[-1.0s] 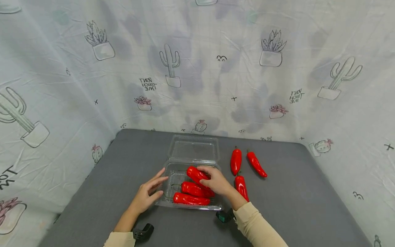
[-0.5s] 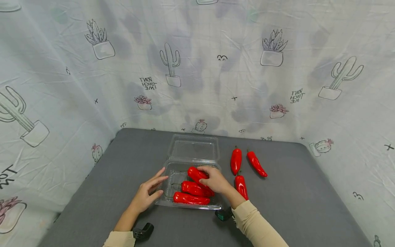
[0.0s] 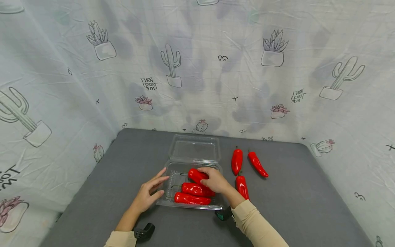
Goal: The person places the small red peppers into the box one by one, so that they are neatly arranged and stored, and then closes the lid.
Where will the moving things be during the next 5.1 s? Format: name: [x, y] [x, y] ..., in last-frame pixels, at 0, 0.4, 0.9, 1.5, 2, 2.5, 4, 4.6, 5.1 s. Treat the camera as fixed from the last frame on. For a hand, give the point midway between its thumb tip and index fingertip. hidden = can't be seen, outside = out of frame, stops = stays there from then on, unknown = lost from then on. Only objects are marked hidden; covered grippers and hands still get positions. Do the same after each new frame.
right hand: [196, 177] [196, 177] [196, 176] [195, 175] [195, 174] [195, 173] [237, 179] [241, 186] [240, 189]

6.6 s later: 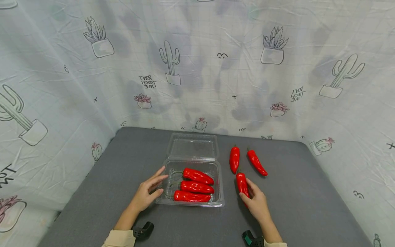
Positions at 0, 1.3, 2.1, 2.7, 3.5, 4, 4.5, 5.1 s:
red pepper: [243, 188] [239, 185] [230, 180] [216, 175] [195, 182] [191, 190] [190, 193] [190, 195]
right hand: [241, 187] [238, 186] [227, 182] [213, 177] [192, 184] [187, 190] [186, 194] [186, 195]

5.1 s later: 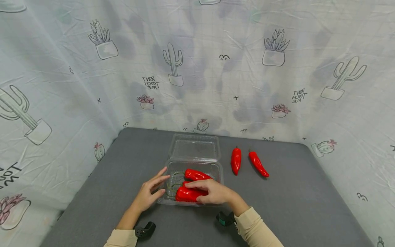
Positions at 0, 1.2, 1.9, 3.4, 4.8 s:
right hand: [188, 195] [203, 182] [228, 167] [255, 160] [255, 162]

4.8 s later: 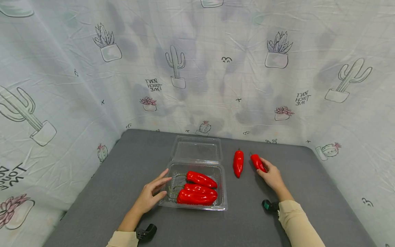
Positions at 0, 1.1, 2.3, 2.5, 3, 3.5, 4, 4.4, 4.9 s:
curved red pepper: [260, 165] [251, 166] [237, 165] [235, 164] [225, 167] [214, 170] [203, 175] [198, 182] [197, 184]
right hand: [257, 165] [248, 167] [235, 166] [233, 166] [223, 169] [212, 172] [201, 177] [195, 183] [193, 186]

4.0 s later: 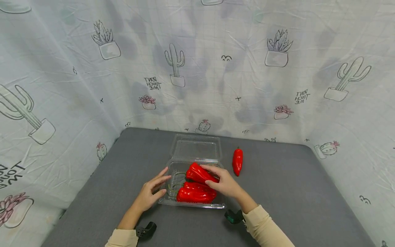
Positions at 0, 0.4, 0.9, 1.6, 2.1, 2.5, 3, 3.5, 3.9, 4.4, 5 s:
curved red pepper: [203, 174] [198, 180] [197, 183] stops
right hand: [200, 175] [194, 181] [193, 184] [192, 185] [193, 182] [198, 177] [217, 166] [230, 162] [238, 159] stops

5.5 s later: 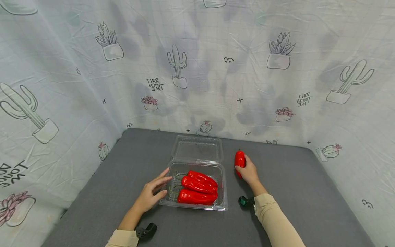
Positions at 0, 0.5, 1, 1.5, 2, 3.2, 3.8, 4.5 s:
red pepper: [239, 163] [238, 163] [237, 159] [233, 156] [226, 159] [209, 167] [203, 171] [201, 174]
right hand: [239, 161] [238, 161] [236, 158] [232, 156] [224, 158] [208, 167] [200, 172] [199, 175]

